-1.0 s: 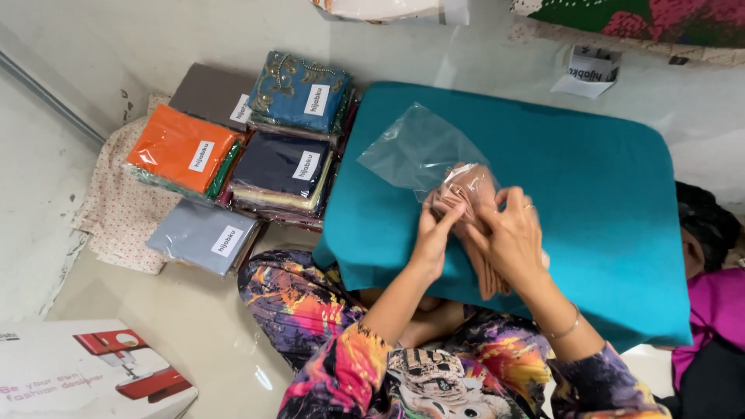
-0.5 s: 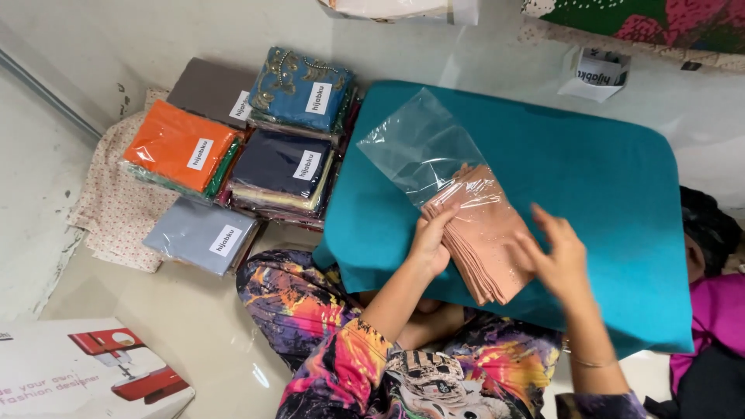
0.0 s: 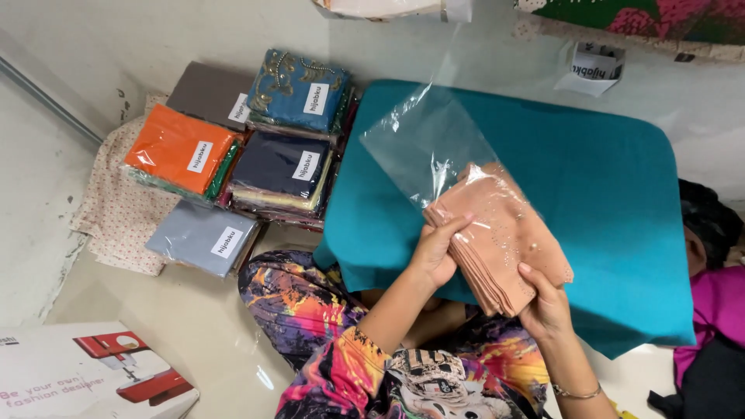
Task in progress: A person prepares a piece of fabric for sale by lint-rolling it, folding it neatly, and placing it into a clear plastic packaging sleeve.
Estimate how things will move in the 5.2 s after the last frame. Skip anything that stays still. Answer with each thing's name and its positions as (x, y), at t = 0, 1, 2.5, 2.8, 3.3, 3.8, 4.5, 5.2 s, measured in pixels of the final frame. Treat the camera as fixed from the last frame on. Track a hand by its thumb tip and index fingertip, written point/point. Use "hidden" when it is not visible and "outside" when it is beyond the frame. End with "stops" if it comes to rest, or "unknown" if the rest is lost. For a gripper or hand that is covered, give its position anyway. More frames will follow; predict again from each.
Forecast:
folded peach fabric: (498, 239) (489, 242) (448, 200) (449, 198) (446, 197) (390, 215) (431, 206) (433, 209)
clear plastic sleeve: (441, 166) (464, 215) (454, 210) (456, 214) (451, 216) (404, 210) (446, 211) (447, 217)
left hand: (467, 219)/(458, 214) (480, 254)/(470, 252) (458, 291)/(456, 268) (473, 307)/(417, 235) (448, 265)/(457, 254) (447, 160)/(450, 156) (470, 213)/(451, 174) (469, 217)/(454, 175)
right hand: (526, 271)/(530, 251) (513, 273)/(523, 258) (464, 230)/(454, 230) (485, 248)/(481, 246) (471, 305)/(478, 251) (473, 217)/(455, 195) (627, 86)/(623, 76) (587, 69)/(591, 69)

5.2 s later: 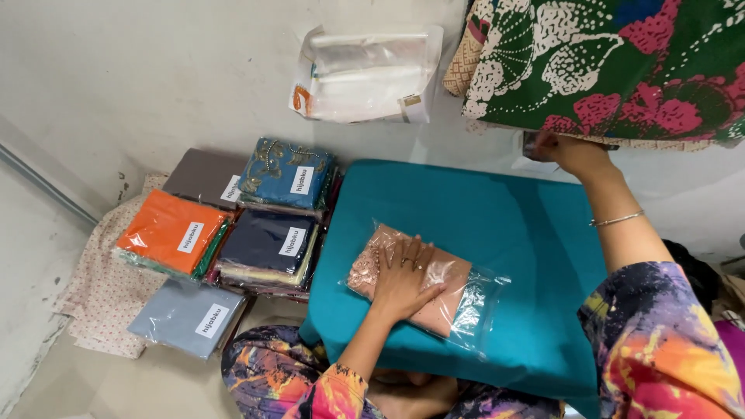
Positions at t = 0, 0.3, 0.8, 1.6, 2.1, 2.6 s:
clear plastic sleeve: (424, 285) (422, 283) (421, 278) (415, 278) (421, 288) (435, 301)
white hijabku label card: hidden hidden (569, 217) (503, 313) (474, 296) (433, 288)
left hand: (444, 285)/(428, 245) (507, 358)/(514, 299) (485, 338)/(493, 327) (492, 318)/(486, 309) (495, 332)/(496, 332) (508, 368)/(513, 338)
right hand: (536, 152)/(540, 152) (545, 140)/(544, 122) (582, 219)/(582, 186) (508, 321)/(501, 312) (493, 302)/(482, 304) (442, 295)/(429, 289)

